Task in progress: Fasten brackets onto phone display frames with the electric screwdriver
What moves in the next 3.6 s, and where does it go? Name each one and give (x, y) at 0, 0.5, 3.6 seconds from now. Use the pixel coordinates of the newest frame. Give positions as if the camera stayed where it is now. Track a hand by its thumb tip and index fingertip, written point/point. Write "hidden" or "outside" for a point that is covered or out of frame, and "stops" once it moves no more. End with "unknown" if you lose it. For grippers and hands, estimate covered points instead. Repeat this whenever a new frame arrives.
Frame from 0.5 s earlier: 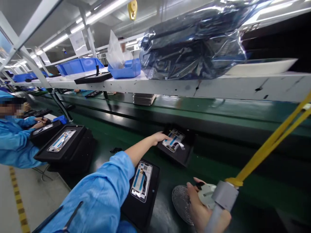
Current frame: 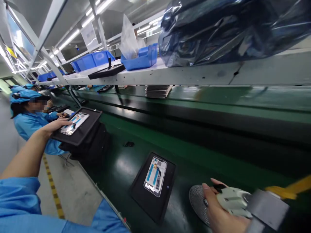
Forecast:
black tray with phone frame: (77, 125) (77, 133) hidden
left hand: (79, 121)/(79, 122) (109, 157)/(114, 150) (145, 153)/(143, 146)

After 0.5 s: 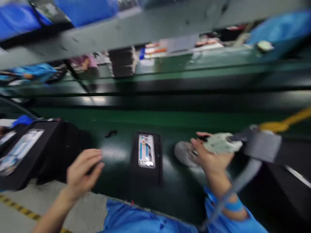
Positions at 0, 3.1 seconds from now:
left hand: (95, 160)/(98, 151) (132, 137)/(128, 131)

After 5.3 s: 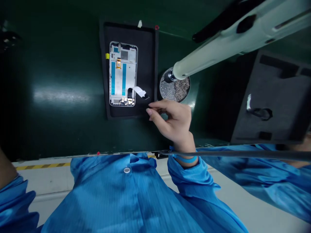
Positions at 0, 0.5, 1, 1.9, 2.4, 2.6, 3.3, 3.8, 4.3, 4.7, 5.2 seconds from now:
white electric screwdriver: (238, 38) (238, 38) (238, 38) (238, 38) (238, 38) (238, 38) (238, 38) (238, 38) (285, 53) (265, 51) (261, 52)
right hand: (148, 110)/(147, 108) (145, 113)/(144, 103) (127, 124)/(122, 113) (128, 101)/(130, 103) (131, 99)/(130, 102) (132, 98)/(130, 103) (131, 110)/(123, 104) (188, 70)/(218, 41) (208, 56)/(215, 54) (194, 59)/(204, 52) (193, 54)/(199, 57)

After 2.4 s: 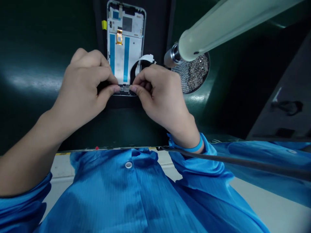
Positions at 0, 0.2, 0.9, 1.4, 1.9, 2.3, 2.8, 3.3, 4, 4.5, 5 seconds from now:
white electric screwdriver: (228, 26) (228, 26) (228, 26) (228, 26) hidden outside outside hidden hidden (288, 28) outside
small metal bracket: (124, 89) (124, 90) (123, 88) (122, 90) (119, 87) (118, 88) (119, 88) (123, 89) (123, 89) hidden hidden
left hand: (122, 87)/(116, 86) (121, 85)/(116, 86) (120, 91)/(123, 89) (126, 116)/(139, 99) (125, 114)/(134, 94) (131, 118)/(135, 95) (131, 118)/(137, 96) (132, 117)/(136, 99) (133, 117)/(140, 101) (129, 116)/(134, 100) outside
right hand: (133, 86)/(131, 91) (134, 85)/(131, 91) (132, 100)/(123, 93) unknown

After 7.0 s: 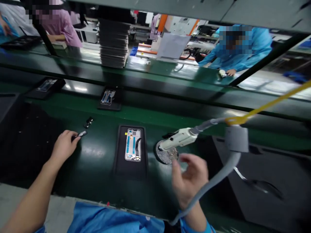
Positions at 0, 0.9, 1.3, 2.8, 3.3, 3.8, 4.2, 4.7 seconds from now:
small metal bracket: (81, 135) (133, 165) (134, 164) (137, 158) stops
left hand: (81, 134)/(78, 135) (127, 166)/(131, 166) (129, 165)/(133, 165) (133, 160)/(134, 154) (134, 160)/(132, 157) (135, 159)/(132, 156) (133, 158)/(134, 154) (134, 164)/(134, 158)
right hand: (169, 159)/(177, 153) (141, 156)/(141, 158) (142, 156)/(141, 156) (141, 161)/(143, 154) (138, 160)/(138, 161) (137, 159)/(137, 160) (139, 159)/(137, 159) (140, 165)/(137, 161)

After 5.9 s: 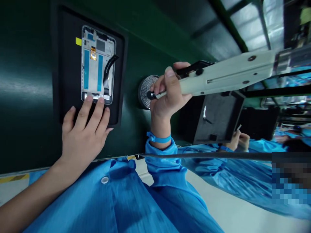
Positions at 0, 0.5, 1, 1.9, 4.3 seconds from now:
white electric screwdriver: (221, 76) (213, 73) (131, 70) (142, 85) (207, 69)
left hand: (108, 128)/(117, 106) (112, 129)/(115, 107) (117, 130)/(115, 109) (113, 127)/(112, 110) (22, 95)/(9, 57)
right hand: (164, 74)/(166, 52) (164, 73)/(170, 74) (87, 61)/(92, 59) (85, 85)/(86, 86) (161, 62)/(164, 64)

